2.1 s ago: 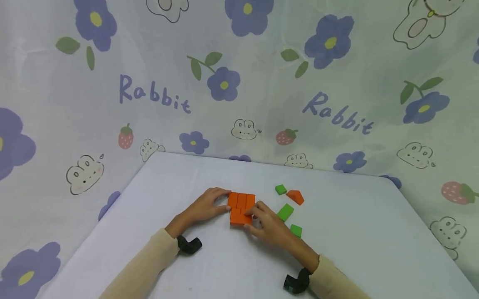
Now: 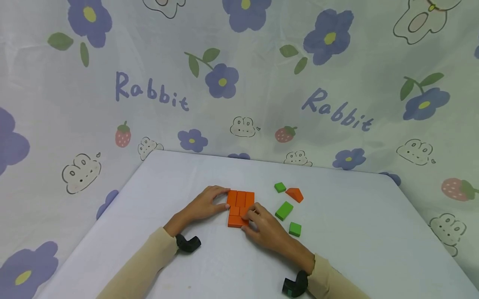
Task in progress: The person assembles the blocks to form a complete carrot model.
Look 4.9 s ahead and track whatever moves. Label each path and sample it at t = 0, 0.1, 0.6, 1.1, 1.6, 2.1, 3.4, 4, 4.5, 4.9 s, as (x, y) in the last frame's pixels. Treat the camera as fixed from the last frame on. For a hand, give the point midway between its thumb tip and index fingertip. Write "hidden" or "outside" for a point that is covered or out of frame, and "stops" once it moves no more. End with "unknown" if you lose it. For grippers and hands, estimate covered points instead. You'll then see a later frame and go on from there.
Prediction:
orange triangular block: (295, 194) (295, 194) (295, 194) (295, 194) (294, 194) (294, 193) (240, 229) stops
right hand: (237, 227) (238, 227) (236, 224) (236, 224) (270, 193) (292, 196) (241, 232) (236, 231) stops

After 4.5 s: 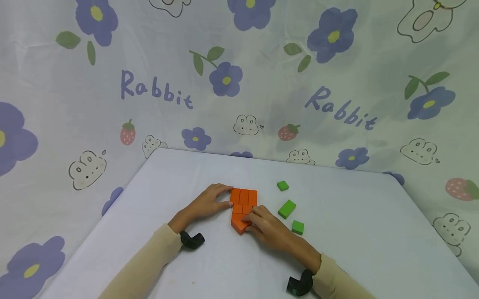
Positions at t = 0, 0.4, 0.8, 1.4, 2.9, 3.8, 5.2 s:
green rectangular block: (287, 209) (287, 209) (287, 209) (286, 208) (252, 178) (246, 185) (244, 186)
right hand: (240, 229) (240, 229) (275, 208) (287, 209) (252, 180) (245, 185) (244, 188)

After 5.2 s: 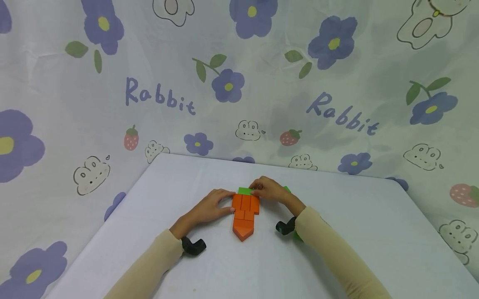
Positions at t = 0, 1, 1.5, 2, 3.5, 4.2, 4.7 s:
small green square block: (287, 189) (287, 189) (285, 191) (285, 192) (260, 183) (260, 188) (260, 188)
right hand: (246, 193) (281, 181) (285, 191) (286, 194) (260, 186) (259, 191) (259, 192)

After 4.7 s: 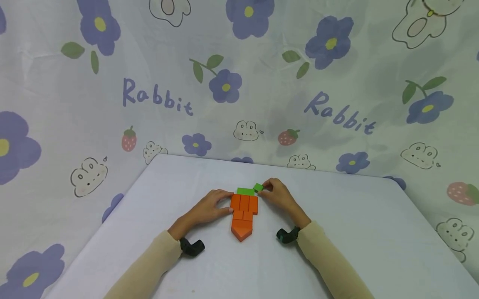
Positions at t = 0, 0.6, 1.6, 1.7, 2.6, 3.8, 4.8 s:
small green square block: (299, 232) (299, 232) (299, 234) (299, 233) (299, 234) (289, 202) (243, 176)
right hand: (257, 191) (265, 189) (294, 237) (295, 235) (300, 233) (288, 205) (240, 178)

